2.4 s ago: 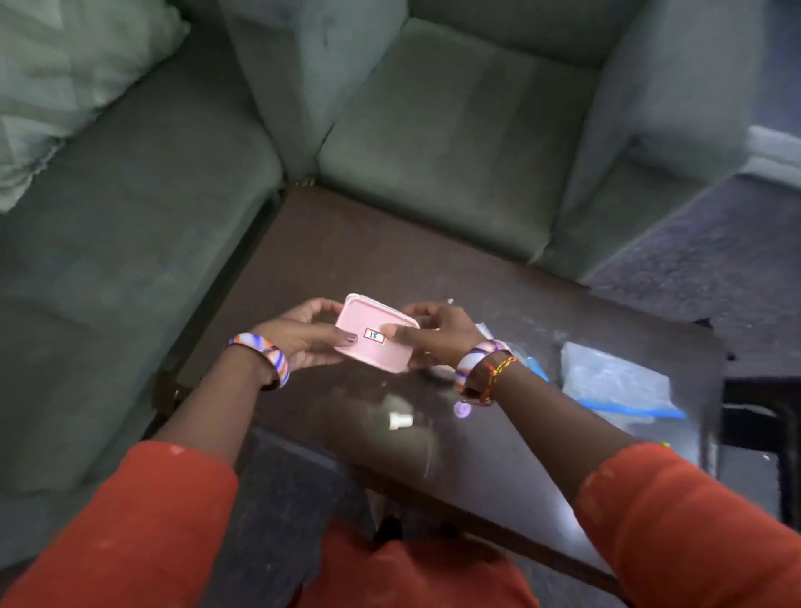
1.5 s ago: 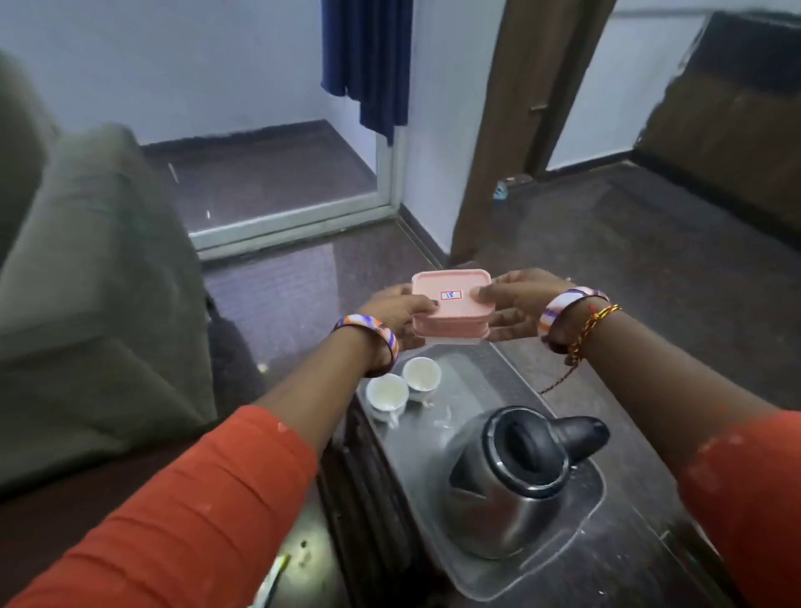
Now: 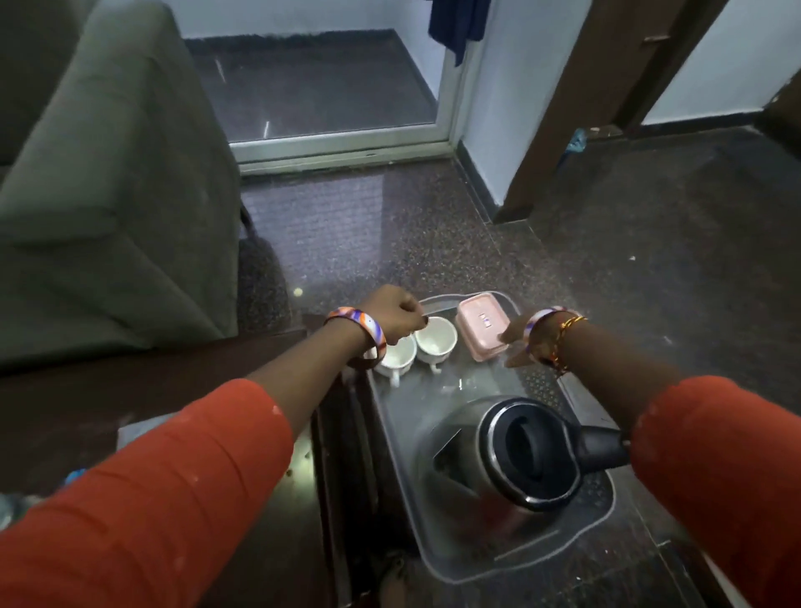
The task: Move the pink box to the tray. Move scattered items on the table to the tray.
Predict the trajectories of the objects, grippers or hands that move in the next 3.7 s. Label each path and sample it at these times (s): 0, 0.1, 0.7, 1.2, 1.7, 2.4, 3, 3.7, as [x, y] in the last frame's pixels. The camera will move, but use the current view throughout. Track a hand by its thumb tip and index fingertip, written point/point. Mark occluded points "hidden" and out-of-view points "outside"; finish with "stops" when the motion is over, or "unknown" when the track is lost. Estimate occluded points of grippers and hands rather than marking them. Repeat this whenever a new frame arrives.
small purple cap: outside outside outside outside outside outside outside [361, 400]
small cream cap: outside outside outside outside outside outside [98, 573] [383, 438]
left hand: [419, 322]/[424, 331] [379, 325]/[385, 332] [24, 435]/[8, 444] [34, 583]/[52, 569] [58, 575]/[72, 563] outside outside [354, 399]/[371, 401]

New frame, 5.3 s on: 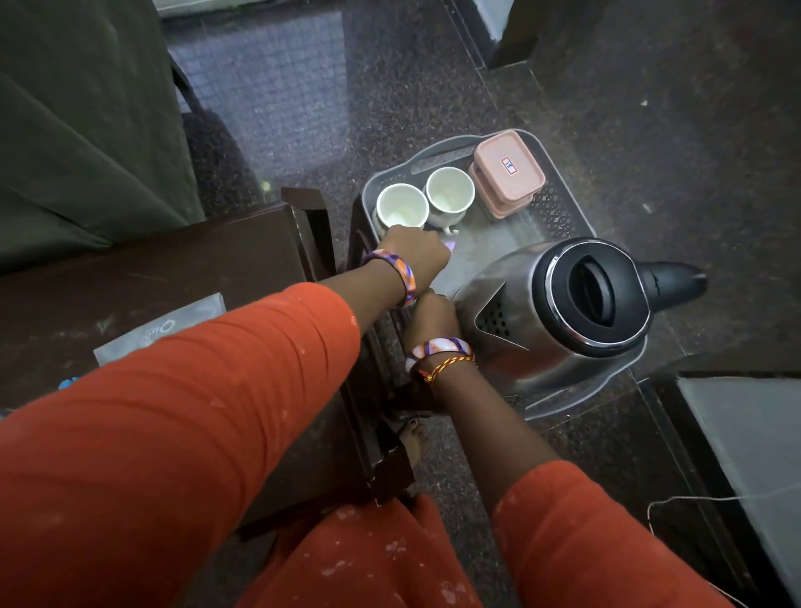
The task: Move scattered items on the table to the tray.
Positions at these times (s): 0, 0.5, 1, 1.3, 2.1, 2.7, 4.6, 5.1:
small purple cap: [448, 244] hidden hidden hidden [418, 280] stops
small blue stapler: [68, 382] [68, 382] [68, 382] [68, 382] [68, 382] hidden [456, 265] [459, 267]
white clip with yellow-green tips: [251, 395] [251, 395] [251, 395] [251, 395] [251, 395] [259, 374] hidden [502, 251]
right hand: [423, 314]/[420, 299] [420, 309]/[424, 308] [421, 314]/[424, 302] [423, 317]/[419, 289] [232, 391]/[268, 342] [259, 402]/[258, 371] unknown

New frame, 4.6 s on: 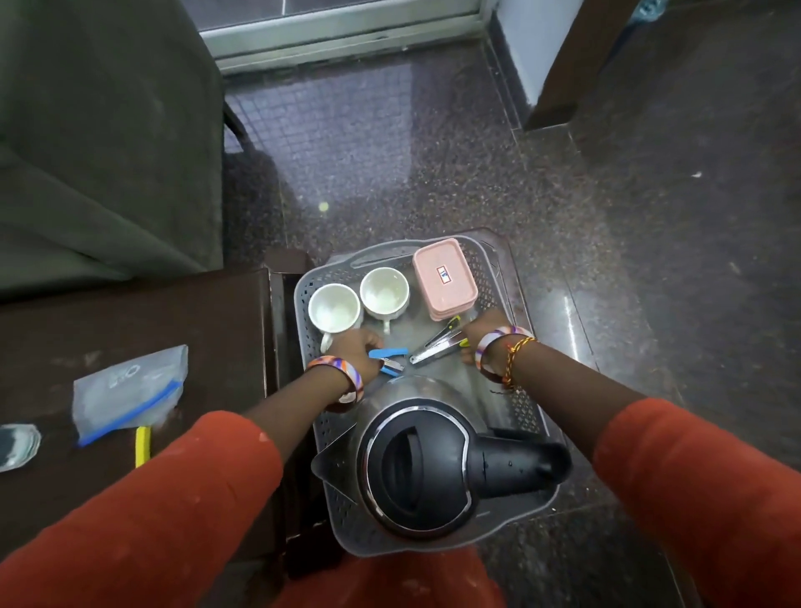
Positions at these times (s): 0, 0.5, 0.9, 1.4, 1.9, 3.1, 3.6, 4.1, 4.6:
long yellow sealing clip: [143, 445] [143, 445] [134, 455] [124, 468] [156, 453] hidden [473, 374] stops
left hand: [378, 361]/[380, 351] [360, 356]/[377, 350] [190, 337]/[209, 333] [27, 499]/[44, 499] [71, 455]/[89, 452] [406, 322]/[402, 326] [400, 315]/[401, 323] [104, 381]/[103, 381] [74, 426]/[59, 408]

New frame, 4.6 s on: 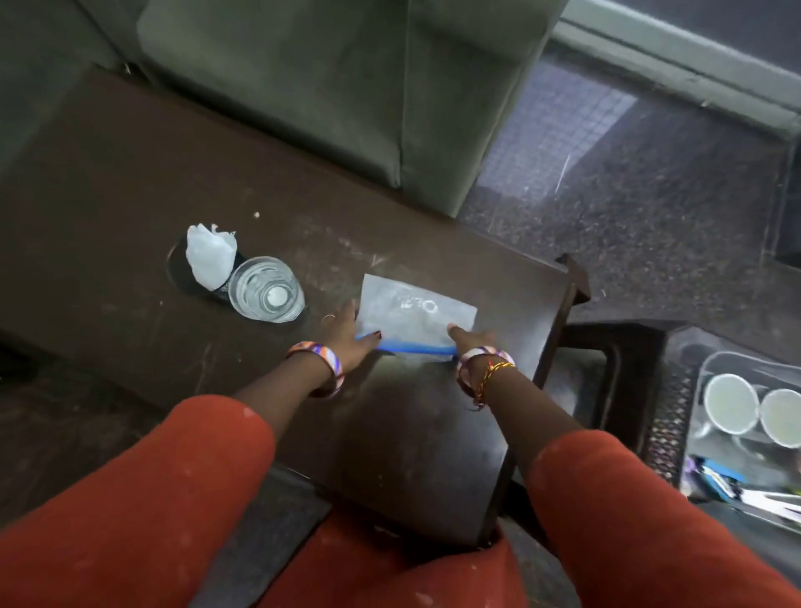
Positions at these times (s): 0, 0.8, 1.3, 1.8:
clear zip bag with blue seal: [414, 318] [636, 273] outside [794, 494]
left hand: [379, 334]/[353, 300] [585, 253]/[573, 260] outside [798, 509]/[742, 453]
right hand: [450, 321]/[468, 336] [708, 300]/[719, 299] outside outside

